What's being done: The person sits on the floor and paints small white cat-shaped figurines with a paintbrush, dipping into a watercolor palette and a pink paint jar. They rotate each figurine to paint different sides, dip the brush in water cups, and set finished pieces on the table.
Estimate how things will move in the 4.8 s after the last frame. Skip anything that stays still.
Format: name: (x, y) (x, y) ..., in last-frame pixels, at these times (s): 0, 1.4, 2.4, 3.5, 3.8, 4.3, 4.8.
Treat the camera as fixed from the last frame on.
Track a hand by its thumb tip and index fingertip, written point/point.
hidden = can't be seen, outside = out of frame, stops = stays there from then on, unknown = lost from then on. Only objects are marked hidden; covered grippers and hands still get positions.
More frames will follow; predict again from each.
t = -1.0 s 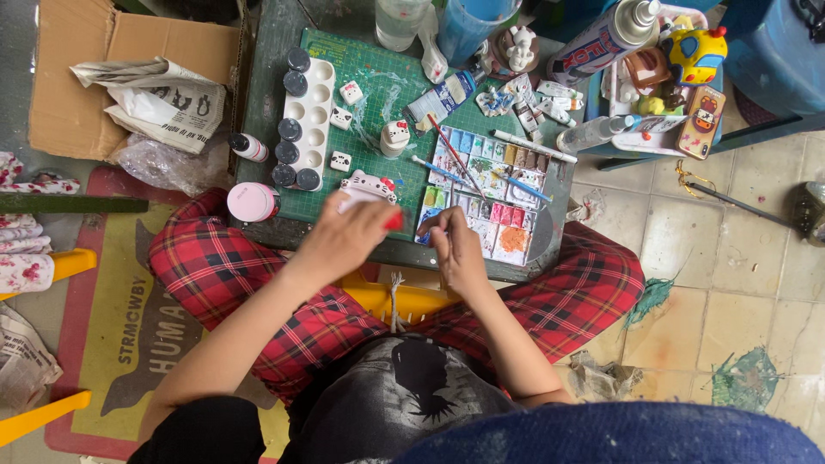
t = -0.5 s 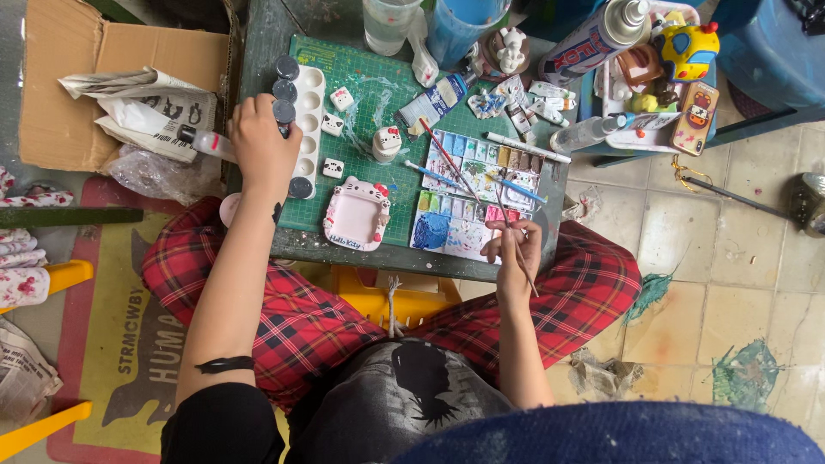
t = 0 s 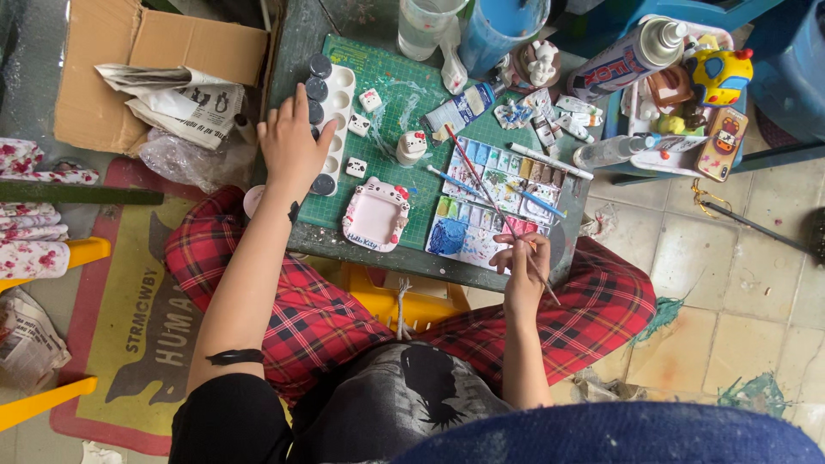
thin long-handled paintbrush: (535, 268) (376, 182) (519, 227) (560, 271) (562, 304) (564, 339) (557, 365)
white square cat figurine with red bow: (412, 142) (412, 142) (412, 142) (458, 245) (486, 323) (495, 356) (495, 361)
small white bottle with black cap: (245, 128) hidden (316, 53) (311, 59) stops
left hand: (338, 118)/(301, 78) (288, 113)/(286, 102) (330, 79)/(323, 36) (449, 251)/(449, 221) (460, 314)/(476, 285) (457, 335)/(478, 318) (458, 342)/(477, 323)
right hand: (520, 242)/(522, 240) (362, 174)/(363, 171) (506, 210)/(511, 203) (543, 261)/(543, 254) (538, 300)/(532, 295) (531, 331)/(526, 324) (526, 351)/(530, 339)

